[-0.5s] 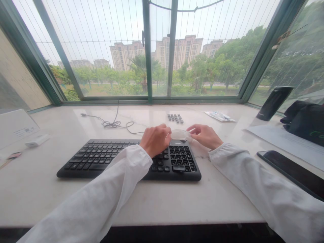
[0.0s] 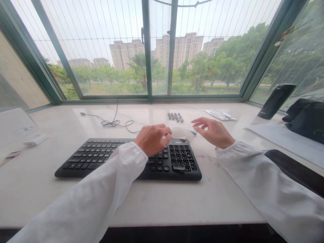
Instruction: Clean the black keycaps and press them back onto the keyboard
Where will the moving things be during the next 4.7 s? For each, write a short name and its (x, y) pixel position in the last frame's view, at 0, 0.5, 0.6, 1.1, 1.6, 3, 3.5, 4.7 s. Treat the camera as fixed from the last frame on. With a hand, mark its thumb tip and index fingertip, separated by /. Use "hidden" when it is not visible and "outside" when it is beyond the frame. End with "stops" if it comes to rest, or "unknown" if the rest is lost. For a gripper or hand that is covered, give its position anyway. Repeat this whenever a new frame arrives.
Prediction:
left hand: (171, 137)/(170, 137) (175, 167)/(176, 164) (175, 167)/(174, 165) (175, 167)/(169, 163) (178, 169)/(173, 169) (177, 168)/(173, 163) (178, 169)/(173, 165) (179, 170)/(172, 161)
right hand: (195, 128)/(191, 125) (186, 171)/(183, 168) (185, 170)/(182, 167) (184, 174)/(182, 168) (185, 171)/(184, 168) (179, 171)/(184, 168) (180, 169)/(185, 169) (181, 169)/(187, 162)

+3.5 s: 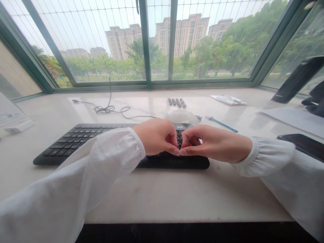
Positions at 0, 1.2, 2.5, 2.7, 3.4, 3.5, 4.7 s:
small black keycap: hidden hidden hidden hidden (172, 100) (173, 98) (174, 142)
left hand: (180, 155)/(173, 152) (181, 156)/(173, 147) (162, 107)/(159, 109) (167, 104)/(165, 102) (173, 100)/(171, 99) (173, 100)/(171, 99) (174, 146)/(174, 141)
right hand: (182, 155)/(188, 155) (184, 155)/(191, 147) (205, 111)/(203, 109) (205, 111)/(202, 111) (202, 111)/(198, 111) (199, 112)/(196, 112) (189, 113)/(190, 111)

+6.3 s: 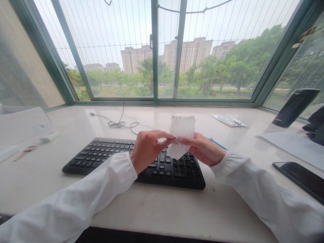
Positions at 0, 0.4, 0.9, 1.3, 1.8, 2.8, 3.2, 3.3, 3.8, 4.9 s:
white cleaning wipe: (181, 136) (183, 136) (182, 138) (185, 136) (184, 136) (190, 135) (195, 129) (192, 135) (185, 130) (183, 136)
small black keycap: (175, 139) (178, 142) (178, 147) (178, 144) (176, 142) (177, 140) (179, 137) (179, 138) (169, 133) (178, 165)
left hand: (175, 140)/(175, 139) (176, 143)/(177, 142) (178, 151)/(178, 145) (177, 148)/(177, 144) (177, 145)/(175, 142) (180, 145)/(177, 142) (181, 141)/(181, 137) (181, 142)/(181, 138) (170, 137)/(166, 134) (179, 170)/(177, 164)
right hand: (178, 138)/(171, 136) (179, 137)/(174, 136) (176, 140)/(177, 137) (180, 137)/(177, 137) (179, 139)/(173, 137) (180, 140)/(184, 131) (185, 131)/(188, 128) (183, 138)/(187, 131) (191, 137)/(193, 125) (180, 167)/(181, 167)

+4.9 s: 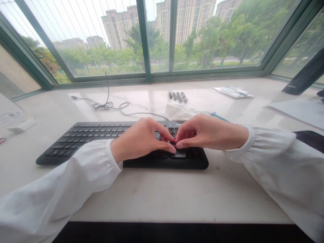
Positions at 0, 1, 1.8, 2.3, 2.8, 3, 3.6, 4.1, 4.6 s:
left hand: (176, 151)/(174, 144) (174, 143)/(170, 145) (173, 142)/(169, 147) (174, 142)/(169, 145) (172, 151)/(171, 145) stops

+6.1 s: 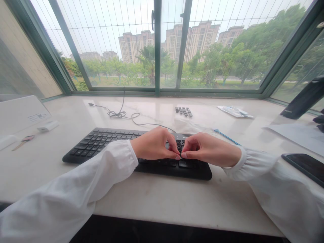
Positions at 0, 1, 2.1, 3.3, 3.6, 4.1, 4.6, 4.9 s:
small black keycap: hidden hidden hidden (180, 111) (180, 111) (179, 111) (174, 99) (170, 118)
left hand: (180, 159)/(178, 158) (182, 157)/(177, 154) (182, 155)/(177, 149) (165, 116)/(159, 118) (174, 112)/(171, 110) (178, 112)/(177, 109) (174, 103)/(170, 102) (171, 120)/(169, 119)
right hand: (184, 157)/(186, 159) (182, 156)/(183, 157) (187, 150)/(187, 150) (210, 114)/(211, 117) (210, 115)/(210, 119) (208, 118)/(208, 121) (204, 116)/(204, 120) (187, 127)/(185, 126)

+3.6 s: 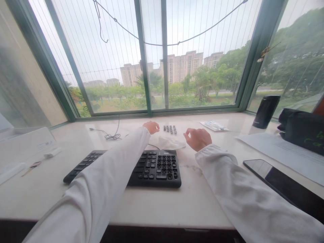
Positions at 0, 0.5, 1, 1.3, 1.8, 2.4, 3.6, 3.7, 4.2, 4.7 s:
white cleaning wipe: (171, 143) (171, 143) (171, 143) (171, 143) (167, 144) (169, 141) (164, 151) stops
small black keycap: (165, 130) (166, 130) (156, 122) (150, 138) (150, 143) (154, 143) (157, 146) stops
left hand: (160, 131)/(158, 130) (166, 131)/(165, 128) (157, 125)/(155, 124) (152, 140)/(151, 139) (153, 145)/(152, 144) (155, 145)/(156, 144) (160, 148)/(160, 144) stops
right hand: (185, 133)/(187, 136) (184, 135)/(186, 137) (179, 134)/(182, 137) (167, 145)/(167, 144) (170, 147)/(170, 144) (171, 140)/(172, 141) (158, 145)/(160, 149) (158, 145)/(160, 149) (156, 149)/(158, 151) (158, 146)/(158, 150)

